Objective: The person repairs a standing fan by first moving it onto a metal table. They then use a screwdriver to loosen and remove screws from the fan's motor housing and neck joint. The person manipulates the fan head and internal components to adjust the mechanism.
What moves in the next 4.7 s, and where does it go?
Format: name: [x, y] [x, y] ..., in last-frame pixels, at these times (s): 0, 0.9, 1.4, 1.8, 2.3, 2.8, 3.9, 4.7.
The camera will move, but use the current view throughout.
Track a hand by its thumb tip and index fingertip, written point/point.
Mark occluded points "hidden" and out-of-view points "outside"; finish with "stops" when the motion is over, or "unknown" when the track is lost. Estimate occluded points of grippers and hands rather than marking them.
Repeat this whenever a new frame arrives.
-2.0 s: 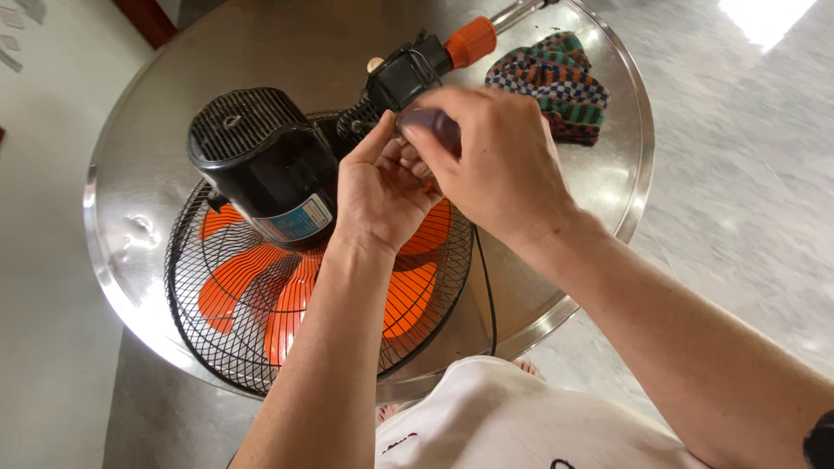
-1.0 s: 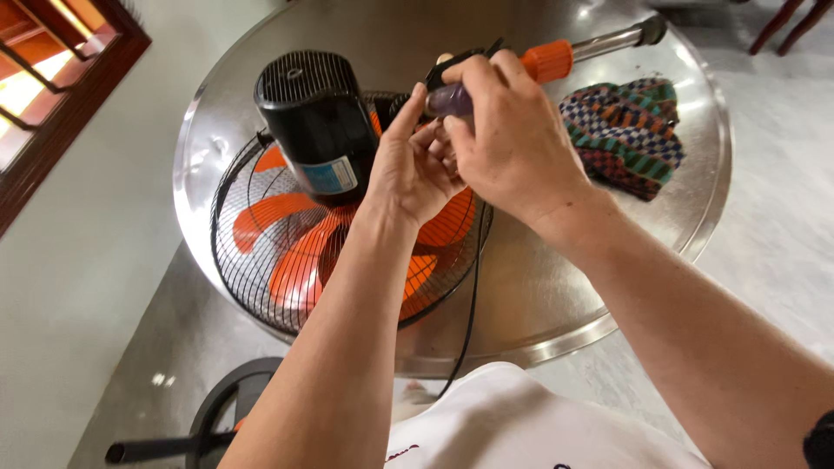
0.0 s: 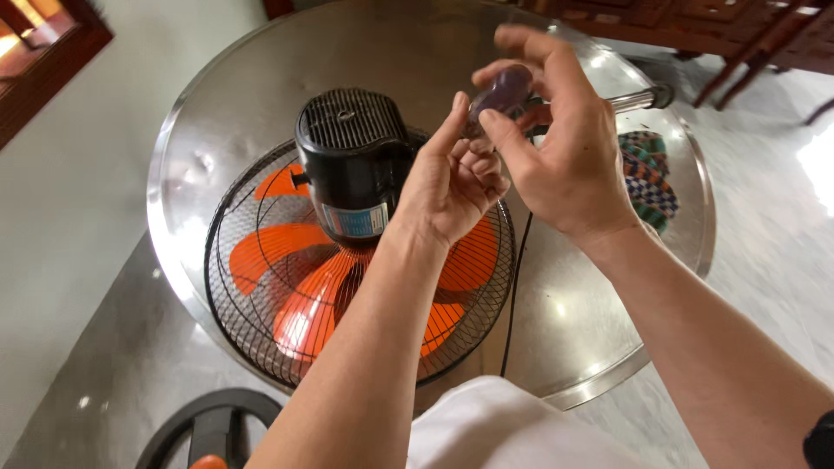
purple-handled screwdriver: [496, 96] [544, 113] [544, 129] [539, 131] [548, 138] [548, 146] [554, 148] [548, 123]
left hand: [455, 95]/[480, 130] [490, 121]/[507, 138] [488, 118]/[503, 141] [483, 114]/[502, 138] [490, 116]/[504, 143] [489, 122]/[507, 149] [496, 126]/[516, 152] [478, 110]/[510, 136]
right hand: [491, 115]/[510, 53] [523, 125]/[544, 81] [515, 137]/[547, 107] [512, 141]/[552, 91] [505, 155]/[560, 95] [510, 149]/[565, 90] [523, 147]/[557, 119] [533, 142]/[563, 93]

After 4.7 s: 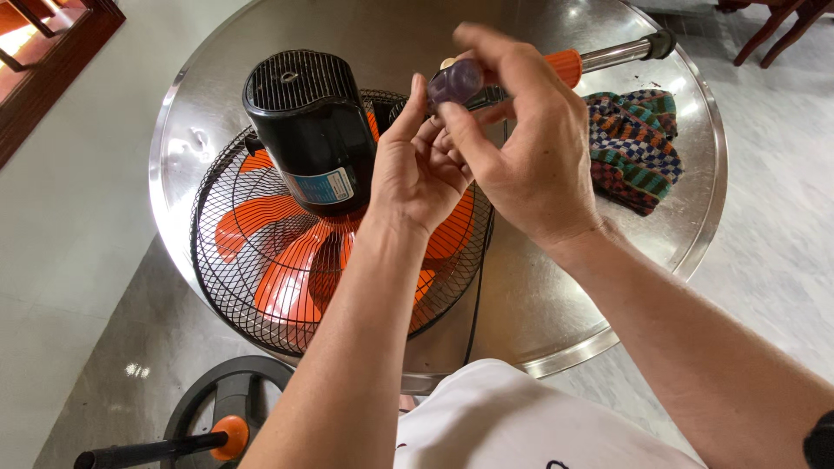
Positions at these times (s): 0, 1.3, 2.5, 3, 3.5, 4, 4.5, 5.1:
black and orange fan: [354, 167] [354, 167] [354, 167] [354, 167] [354, 167] [354, 167] [354, 167] [357, 144]
purple-handled screwdriver: [452, 86] [451, 93] [439, 119] [431, 105] [438, 103] [462, 101] [417, 21] [466, 10]
left hand: [413, 79]/[451, 105] [411, 90]/[457, 112] [411, 85]/[438, 105] [399, 86]/[433, 111] [413, 92]/[439, 98] [419, 103]/[460, 77] [410, 147]/[419, 150] [440, 76]/[441, 61]
right hand: [442, 108]/[462, 50] [436, 104]/[462, 64] [424, 131]/[424, 42] [429, 123]/[431, 82] [431, 115]/[446, 65] [423, 95]/[482, 52] [412, 19]/outside [437, 29]/outside

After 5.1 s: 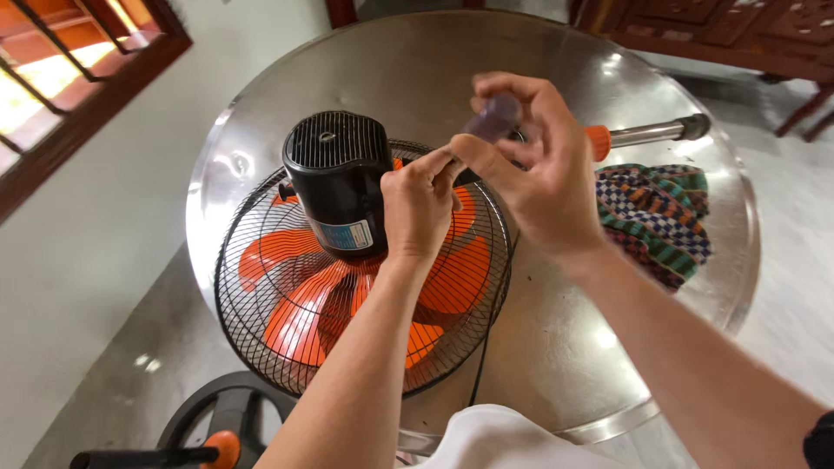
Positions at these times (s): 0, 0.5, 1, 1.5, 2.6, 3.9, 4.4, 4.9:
purple-handled screwdriver: [487, 126] [481, 138] [511, 148] [503, 138] [507, 167] [553, 202] stops
left hand: [462, 159]/[465, 145] [470, 168]/[465, 137] [466, 165]/[468, 151] [469, 163]/[459, 156] [450, 165]/[445, 168] [443, 165]/[433, 167] [417, 172]/[432, 204] [434, 164]/[431, 197]
right hand: [457, 142]/[478, 98] [470, 150]/[489, 116] [462, 154]/[500, 124] [466, 143]/[487, 126] [462, 161]/[490, 129] [545, 141]/[535, 166] [563, 128]/[552, 155] [560, 133]/[550, 159]

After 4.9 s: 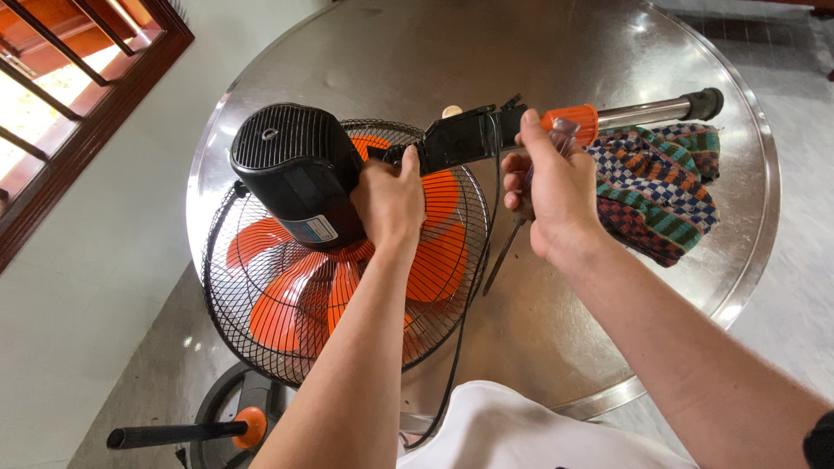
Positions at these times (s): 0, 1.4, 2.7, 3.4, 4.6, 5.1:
black and orange fan: [341, 202] [353, 205] [350, 202] [357, 200] [357, 209] [353, 210]
purple-handled screwdriver: [532, 189] [498, 203] [500, 204] [516, 191] [447, 134] [484, 126]
left hand: [407, 153]/[409, 188] [394, 161]/[420, 188] [403, 158]/[424, 201] [410, 188]/[424, 213] [409, 227]/[397, 201] [402, 224]/[396, 192]
right hand: [530, 113]/[524, 141] [465, 156]/[464, 176] [462, 164]/[458, 171] [492, 129]/[489, 154] [413, 111]/[437, 139] [481, 72]/[484, 117]

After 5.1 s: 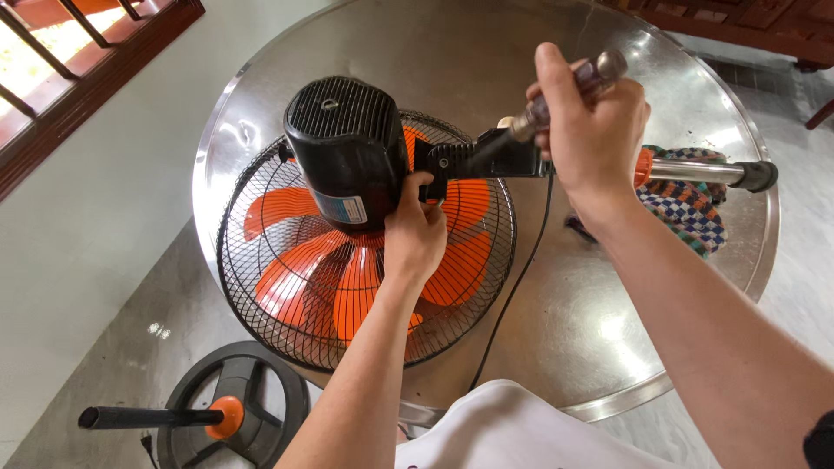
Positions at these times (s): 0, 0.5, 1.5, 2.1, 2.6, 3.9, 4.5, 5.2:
black and orange fan: [384, 189] [385, 189] [399, 187] [417, 184] [408, 188] [415, 190] [418, 204] [417, 208]
purple-handled screwdriver: [541, 111] [551, 121] [676, 184] [639, 249] [768, 132] [535, 103] [541, 123] [566, 138]
metal bolt: [439, 205] hidden hidden [488, 231] hidden hidden hidden [438, 234]
left hand: [433, 207]/[428, 176] [447, 208]/[439, 166] [491, 271]/[439, 246] [471, 228]/[447, 232] [447, 205]/[443, 206] [453, 199]/[434, 221] [494, 207]/[468, 202] [491, 218]/[458, 217]
right hand: [549, 55]/[540, 103] [571, 58]/[550, 106] [638, 204]/[657, 196] [613, 260]/[624, 244] [766, 114]/[736, 149] [536, 69]/[530, 98] [542, 83]/[536, 105] [574, 95]/[561, 118]

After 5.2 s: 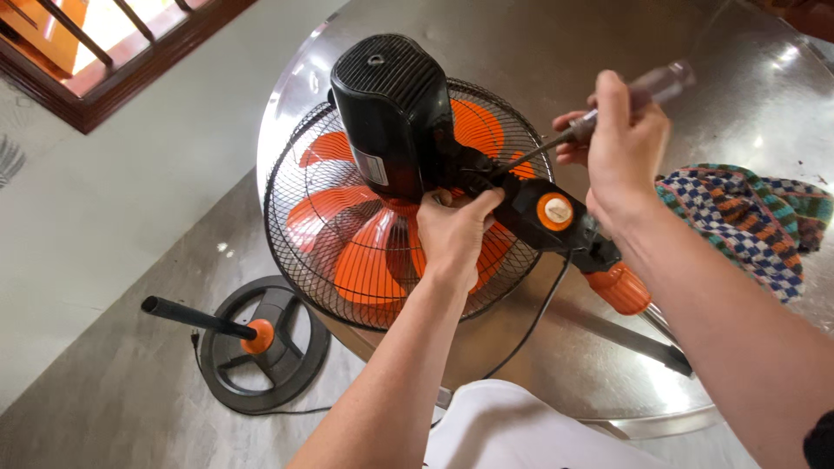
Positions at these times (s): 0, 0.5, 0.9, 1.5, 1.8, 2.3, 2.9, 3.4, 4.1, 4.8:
black and orange fan: [427, 169] [430, 164] [418, 174] [418, 170] [420, 170] [420, 167] [420, 169] [424, 168] [424, 153] [420, 142]
purple-handled screwdriver: [593, 121] [627, 103] [570, 140] [608, 109] [592, 120] [636, 131] [587, 218] [609, 212] [652, 89] [545, 90]
metal bolt: [443, 198] [425, 217] [413, 214] [411, 223] [411, 221] [424, 219] [419, 220] [408, 226] [424, 199] [422, 184]
left hand: [497, 192]/[468, 187] [477, 211]/[451, 212] [465, 199]/[437, 207] [453, 207]/[431, 217] [456, 205]/[445, 210] [475, 209]/[457, 208] [469, 206]/[438, 214] [442, 215]/[430, 219] [469, 181]/[437, 199] [460, 176]/[440, 179]
right hand: [608, 75]/[593, 99] [641, 48]/[616, 81] [563, 105]/[555, 125] [634, 52]/[621, 82] [619, 71]/[605, 99] [612, 75]/[611, 96] [555, 268]/[558, 228] [565, 257]/[573, 240] [710, 28]/[664, 65] [587, 61]/[561, 86]

